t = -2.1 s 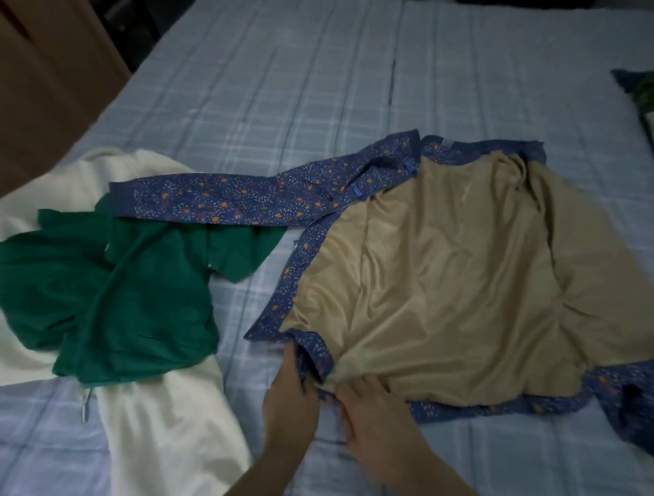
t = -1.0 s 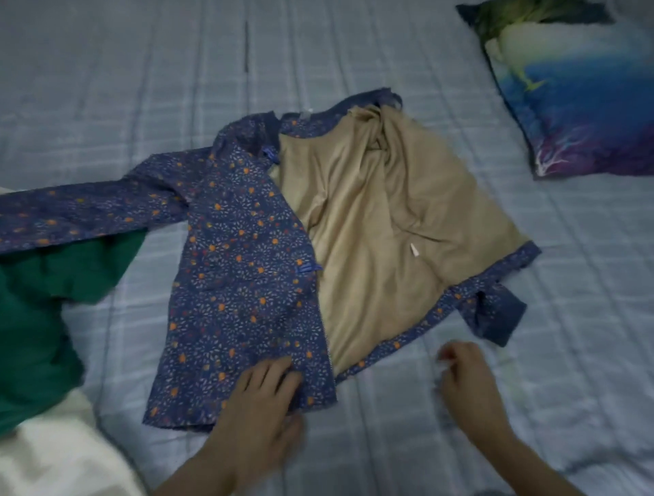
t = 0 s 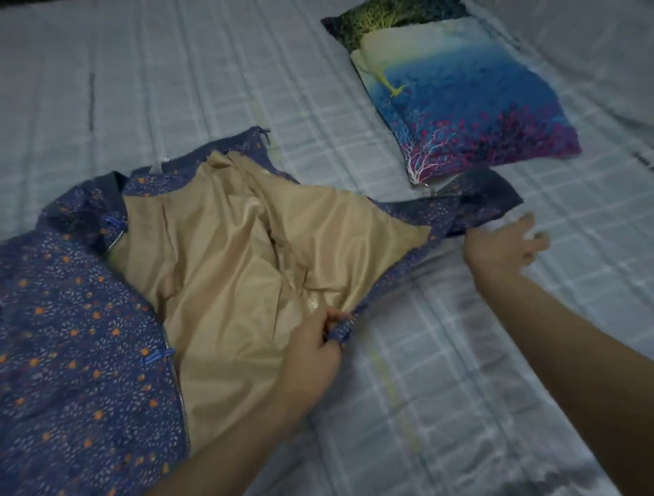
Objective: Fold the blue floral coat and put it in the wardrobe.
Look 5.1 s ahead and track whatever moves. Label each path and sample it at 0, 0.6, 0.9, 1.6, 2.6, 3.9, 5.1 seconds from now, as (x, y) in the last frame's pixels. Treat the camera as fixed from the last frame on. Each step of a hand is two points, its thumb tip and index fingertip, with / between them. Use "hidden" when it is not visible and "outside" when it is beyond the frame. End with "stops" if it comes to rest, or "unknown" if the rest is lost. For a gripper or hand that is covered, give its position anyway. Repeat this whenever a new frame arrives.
blue floral coat: (194, 312) (214, 336) (204, 344) (157, 377) (165, 349) (160, 305) (165, 285)
left hand: (336, 335)/(348, 327) (385, 424)/(401, 409) (339, 443)/(336, 418) outside outside/(180, 474) (124, 356)/(130, 323) (155, 266)/(169, 247)
right hand: (484, 228)/(519, 215) (466, 311)/(465, 324) (425, 315)/(449, 326) (290, 443)/(289, 409) (208, 407)/(201, 365) (124, 211)/(128, 214) (165, 170)/(158, 173)

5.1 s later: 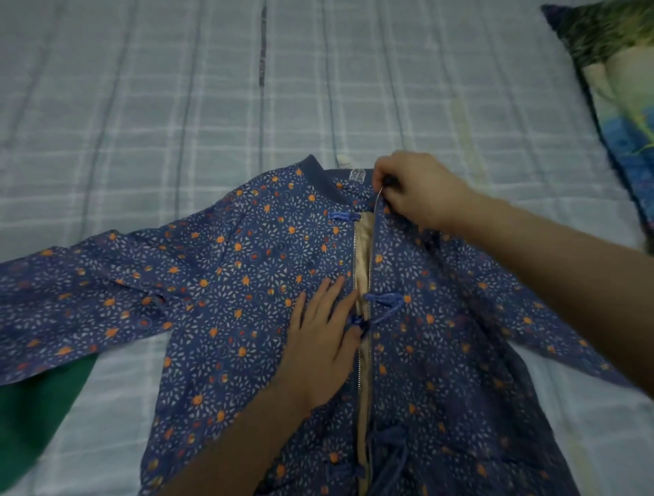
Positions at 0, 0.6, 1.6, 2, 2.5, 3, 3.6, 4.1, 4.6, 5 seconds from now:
blue floral coat: (363, 348) (356, 350) (363, 411) (364, 428) (384, 429) (422, 386) (467, 361) (444, 374) (500, 463) (356, 397)
left hand: (358, 321)/(359, 287) (426, 321)/(418, 324) outside outside/(362, 461) outside/(402, 444) (557, 302)/(530, 274) (525, 285)/(503, 234) (598, 335)/(586, 295) outside (251, 246)/(263, 241)
right hand: (390, 189)/(377, 189) (368, 257)/(364, 205) outside outside outside outside outside outside (644, 253)/outside (366, 287)/(345, 247)

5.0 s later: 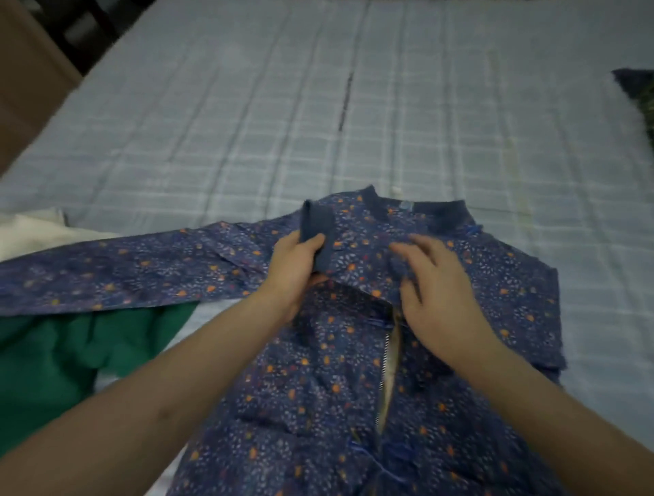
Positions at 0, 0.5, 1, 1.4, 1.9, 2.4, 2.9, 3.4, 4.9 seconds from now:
blue floral coat: (383, 363) (348, 331) (327, 330) (291, 353) (388, 347) (398, 331) (393, 332) (397, 340) outside
left hand: (322, 237)/(331, 236) (209, 281)/(203, 302) (42, 284)/(46, 301) (190, 275)/(194, 244) (286, 301)/(314, 255) (336, 285)/(344, 254) (353, 218)/(342, 184) (326, 283)/(346, 266) (255, 364)/(273, 343)
right hand: (403, 277)/(391, 244) (286, 308)/(270, 267) (249, 305)/(271, 266) (148, 221)/(180, 225) (499, 279)/(506, 276) (456, 308)/(457, 277) (463, 243)/(483, 223) (473, 307)/(470, 287) (553, 438)/(555, 429)

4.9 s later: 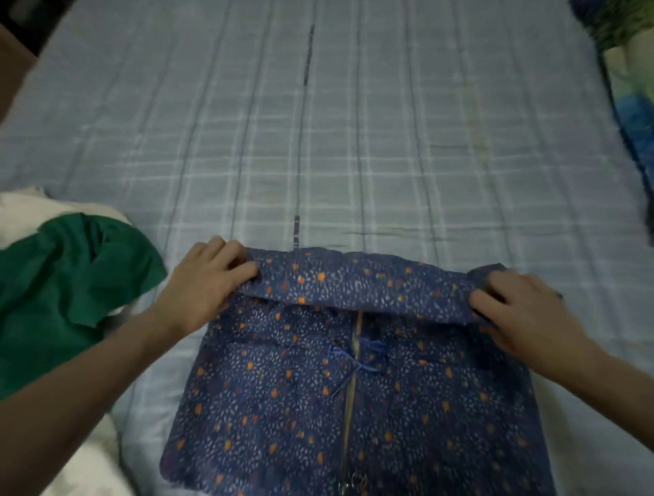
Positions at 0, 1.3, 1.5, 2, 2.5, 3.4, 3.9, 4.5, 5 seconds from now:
blue floral coat: (358, 368) (359, 399) (362, 394) (365, 380) stops
left hand: (236, 287)/(249, 269) (317, 354)/(325, 319) (306, 336)/(322, 312) (260, 271)/(267, 267) (224, 376)/(242, 355) (217, 284)/(210, 271) (308, 349)/(307, 317) (251, 353)/(248, 320) (217, 318)/(193, 312)
right hand: (480, 309)/(482, 302) (405, 368)/(406, 326) (419, 355)/(409, 320) (467, 308)/(466, 291) (488, 445)/(473, 416) (478, 345)/(501, 340) (436, 366)/(447, 334) (342, 327)/(352, 303) (388, 380)/(409, 337)

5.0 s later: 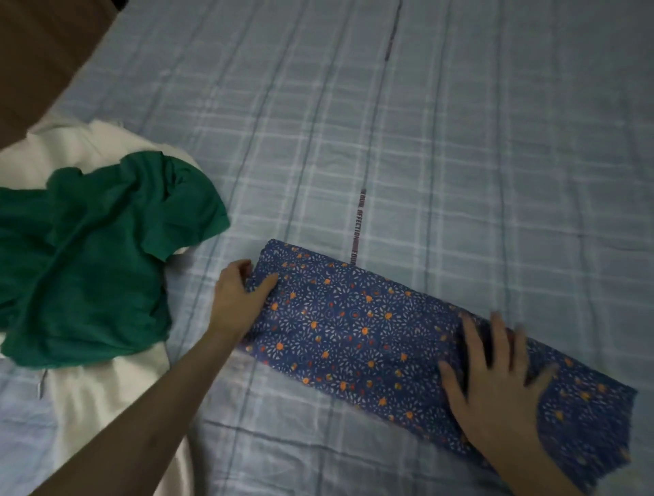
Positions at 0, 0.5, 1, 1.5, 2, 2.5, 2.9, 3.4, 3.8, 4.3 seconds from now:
blue floral coat: (424, 358) (432, 364) (557, 426) (534, 409) (522, 406) (507, 397) (511, 405) (623, 413) hidden hidden
left hand: (278, 274)/(251, 266) (327, 271)/(329, 261) (526, 395)/(585, 382) (501, 384)/(508, 345) (494, 390)/(500, 346) (493, 378)/(464, 312) (468, 347)/(476, 308) (521, 378)/(508, 323) unknown
right hand: (445, 364)/(468, 327) (453, 359)/(474, 327) (573, 387)/(571, 372) (610, 413)/(647, 381) (546, 377)/(550, 345) (527, 383)/(538, 346) (533, 374)/(544, 336) outside/(648, 363) unknown

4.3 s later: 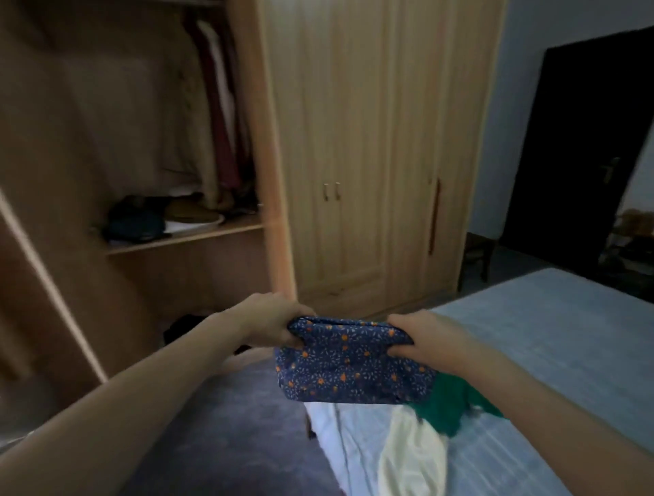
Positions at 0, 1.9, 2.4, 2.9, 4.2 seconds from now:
blue floral coat: (353, 361) (170, 217) (155, 224) (145, 184) (147, 223)
right hand: (386, 353)/(396, 337) (182, 208)/(181, 205) (166, 214)/(166, 213) (156, 177)/(157, 174) (150, 219)/(154, 213)

